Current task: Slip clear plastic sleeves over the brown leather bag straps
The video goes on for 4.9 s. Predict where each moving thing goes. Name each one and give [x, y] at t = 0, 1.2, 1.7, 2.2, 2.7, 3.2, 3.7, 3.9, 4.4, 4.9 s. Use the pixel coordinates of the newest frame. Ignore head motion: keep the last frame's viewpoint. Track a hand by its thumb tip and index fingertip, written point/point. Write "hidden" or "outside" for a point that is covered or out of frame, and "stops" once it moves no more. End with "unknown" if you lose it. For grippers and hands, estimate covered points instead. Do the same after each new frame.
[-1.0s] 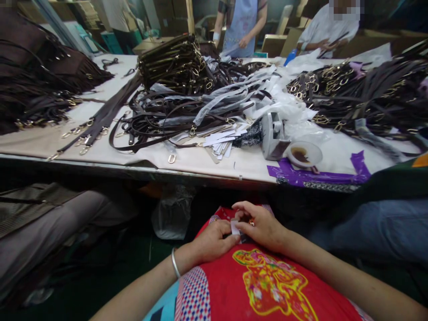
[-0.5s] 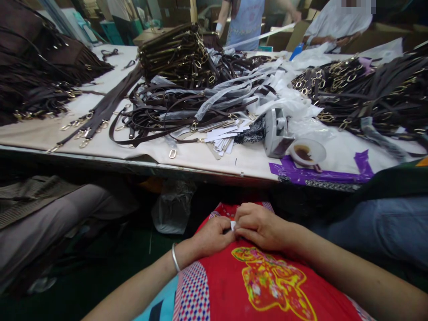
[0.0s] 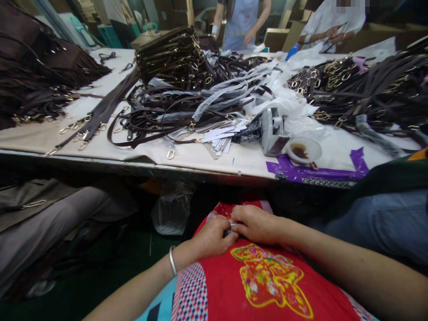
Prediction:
brown strap in plastic sleeve with white band: [230, 228] [233, 199] [241, 212] [239, 202] [231, 184] [228, 187] [225, 189] [227, 192] [226, 195] [226, 191]
left hand: [237, 235]/[237, 239] [235, 204]/[240, 210] [241, 219]/[243, 223] [238, 210]/[243, 213] [231, 196]/[234, 199] [231, 200]/[231, 205] [229, 203]/[230, 206] [231, 205]/[233, 206] [231, 204]/[231, 208] [228, 197]/[222, 190]
right hand: [234, 227]/[238, 231] [292, 146]/[288, 144] [287, 124]/[285, 129] [279, 136]/[279, 142] [242, 197]/[238, 201] [234, 201]/[235, 206] [232, 200]/[229, 203] [234, 201]/[226, 200] [239, 218]/[231, 186] [234, 227]/[231, 190]

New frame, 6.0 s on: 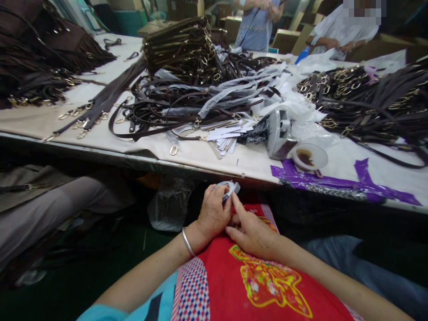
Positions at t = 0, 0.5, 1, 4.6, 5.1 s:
brown strap in plastic sleeve: hidden hidden hidden [286, 209] [269, 222]
left hand: [230, 198]/[232, 193] [228, 196]/[229, 191] [232, 198]/[233, 194] [201, 205]/[186, 209] [254, 213]/[239, 217]
right hand: [230, 230]/[232, 192] [238, 221]/[230, 219] [239, 202]/[243, 211] [305, 207]/[294, 209] [287, 213]/[274, 204]

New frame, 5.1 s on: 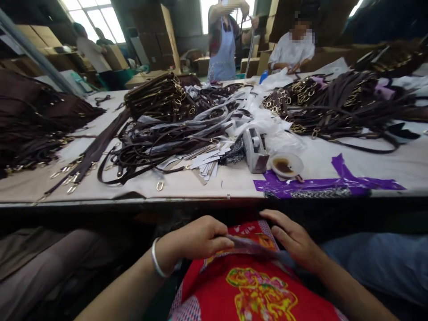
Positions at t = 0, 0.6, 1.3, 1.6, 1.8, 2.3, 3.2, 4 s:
brown strap in plastic sleeve: [254, 247] [231, 234] [230, 231] [230, 227] [230, 227] [232, 229] [235, 238] [241, 239]
left hand: [233, 242]/[222, 250] [209, 233]/[211, 235] [218, 228]/[221, 223] [223, 228]/[223, 227] [222, 224]/[224, 228] [216, 220]/[217, 226] [226, 237]/[228, 240] [238, 256]/[245, 262]
right hand: [272, 232]/[262, 223] [253, 230]/[257, 240] [235, 236]/[239, 245] [235, 234]/[238, 244] [235, 235]/[235, 243] [239, 233]/[245, 245] [239, 245]/[237, 250] [250, 229]/[238, 222]

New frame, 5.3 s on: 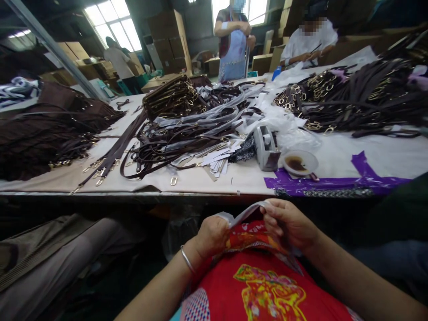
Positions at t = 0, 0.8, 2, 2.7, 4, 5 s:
brown strap in plastic sleeve: [245, 213] [217, 207] [211, 207] [226, 221] [229, 223] [219, 220]
left hand: [234, 232]/[234, 231] [186, 174]/[196, 179] [168, 168]/[184, 171] [211, 212]/[225, 244] [225, 230]/[215, 239] [205, 208]/[222, 229]
right hand: [263, 207]/[264, 214] [231, 234]/[238, 245] [241, 248]/[247, 262] [242, 210]/[248, 224] [258, 224]/[249, 219] [231, 225]/[221, 228]

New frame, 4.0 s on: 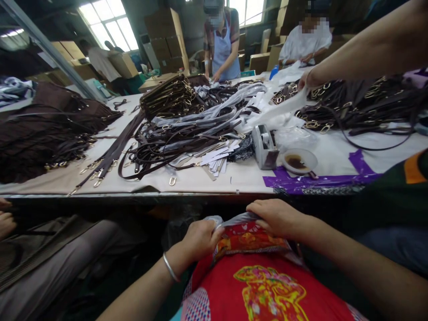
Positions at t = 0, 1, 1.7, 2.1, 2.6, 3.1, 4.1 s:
brown strap in plastic sleeve: [229, 222] [218, 219] [224, 219] [233, 237] [235, 250] [213, 223] [204, 227]
left hand: [224, 229]/[215, 238] [205, 207]/[221, 228] [205, 208]/[228, 230] [241, 240]/[237, 254] [237, 244]/[233, 261] [208, 232]/[215, 235] [198, 235]/[210, 238]
right hand: [257, 222]/[248, 218] [230, 224]/[221, 227] [232, 224]/[234, 227] [238, 244]/[242, 238] [239, 252]/[242, 247] [252, 217]/[245, 204] [214, 163]/[213, 164]

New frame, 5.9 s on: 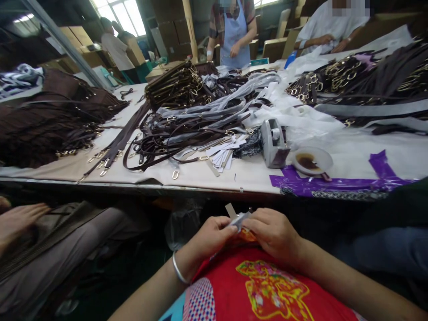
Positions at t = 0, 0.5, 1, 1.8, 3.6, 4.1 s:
brown strap in plastic sleeve: [239, 221] [232, 243] [234, 243] [232, 249] [235, 226] [236, 224]
white paper strip: [233, 214] [233, 240] [234, 243] [234, 246] [232, 229] [234, 227]
left hand: [240, 229]/[241, 235] [240, 248]/[243, 252] [237, 246]/[240, 257] [238, 253]/[242, 258] [233, 232]/[239, 234] [234, 229]/[238, 234]
right hand: [250, 230]/[242, 234] [237, 237]/[230, 225] [235, 236]/[239, 242] [236, 241]/[240, 246] [278, 130]/[279, 137] [280, 154]/[279, 159]

